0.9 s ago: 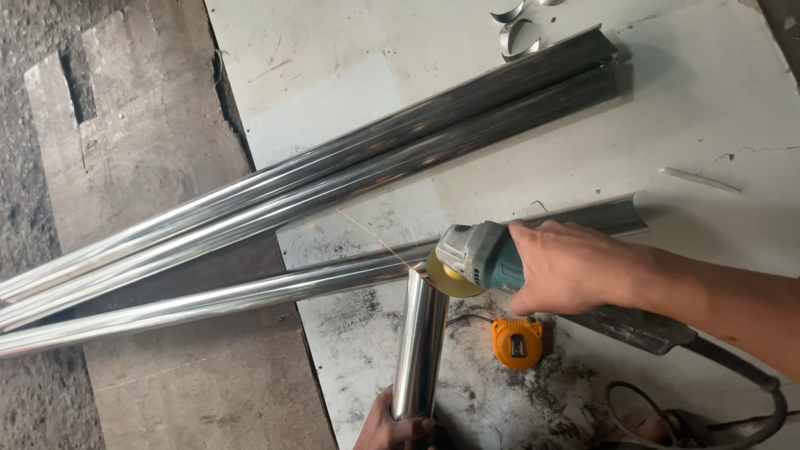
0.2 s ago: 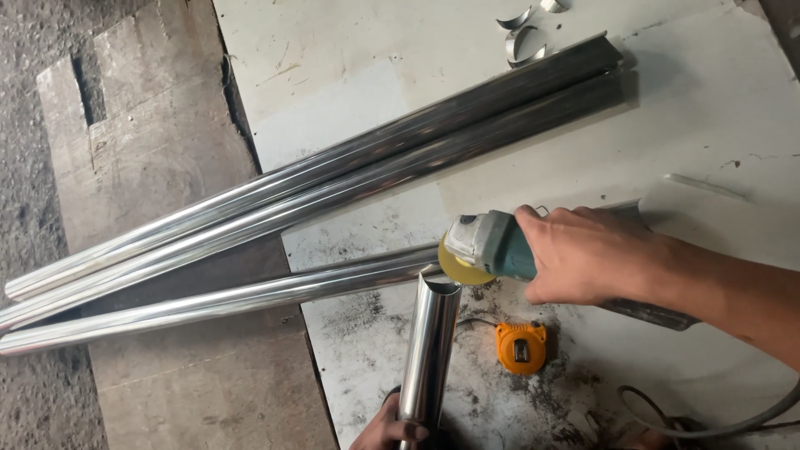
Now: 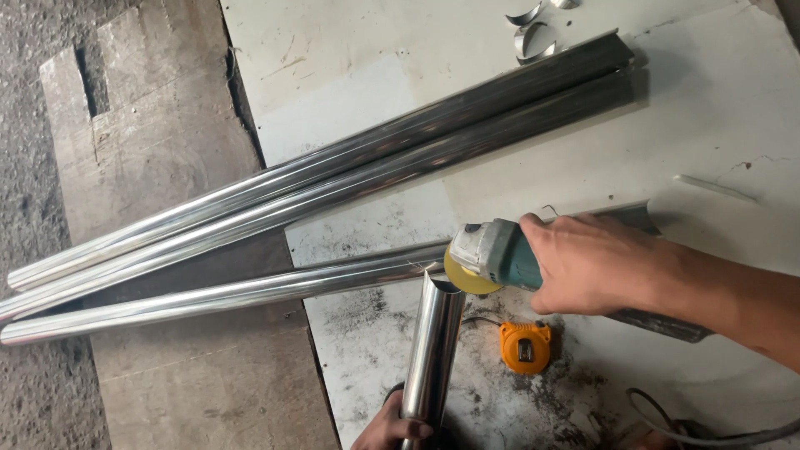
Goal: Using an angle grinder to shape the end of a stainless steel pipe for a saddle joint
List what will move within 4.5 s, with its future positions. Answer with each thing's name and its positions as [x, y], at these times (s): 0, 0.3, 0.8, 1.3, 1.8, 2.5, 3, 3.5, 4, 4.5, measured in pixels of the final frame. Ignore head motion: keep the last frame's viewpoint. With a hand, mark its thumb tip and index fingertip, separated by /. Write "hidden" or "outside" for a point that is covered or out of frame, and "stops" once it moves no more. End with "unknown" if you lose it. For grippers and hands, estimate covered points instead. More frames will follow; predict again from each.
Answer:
teal angle grinder with yellow disc: [526, 260] [526, 267] [530, 267] [526, 264] [526, 262] [528, 262] [526, 262] [531, 266] [568, 240] [591, 257]
left hand: [431, 423]/[428, 393] [439, 426]/[436, 402] [448, 428]/[441, 408] [446, 428]/[445, 401] [443, 425]/[444, 400] [444, 426]/[439, 406] [445, 422]/[445, 399] [445, 426]/[441, 410] [419, 420]/[434, 379] [401, 406]/[419, 385]
right hand: [547, 297]/[542, 256] [539, 308]/[540, 268] [540, 308]/[532, 233] [536, 307]/[534, 254] [533, 304]/[538, 266] [544, 301]/[543, 254] [551, 303]/[540, 251] [554, 301]/[539, 244] [580, 278]/[574, 224] [595, 301]/[578, 231]

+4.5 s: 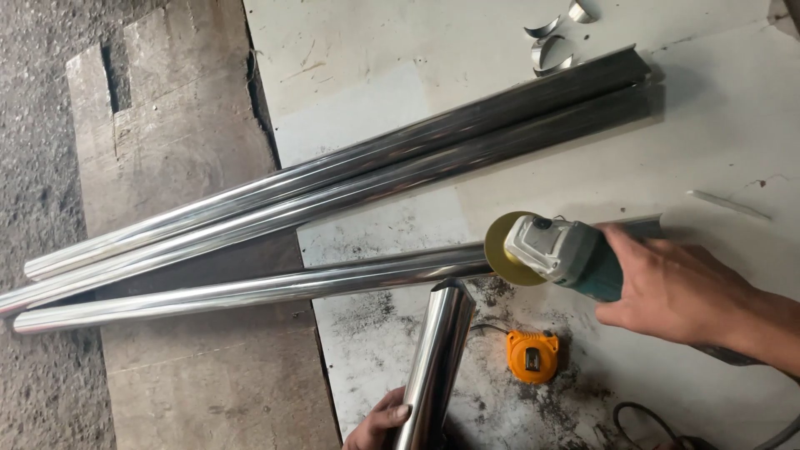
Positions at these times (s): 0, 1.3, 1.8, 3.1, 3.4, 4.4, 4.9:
teal angle grinder with yellow disc: [604, 266] [575, 292] [567, 291] [561, 290] stops
left hand: [407, 408]/[424, 388] [430, 417]/[438, 389] [434, 418]/[439, 386] stops
right hand: [607, 310]/[592, 241] [579, 331]/[583, 279] [568, 332]/[572, 265] [562, 335]/[572, 289] [564, 334]/[577, 301] [560, 335]/[572, 295] [565, 333]/[572, 288]

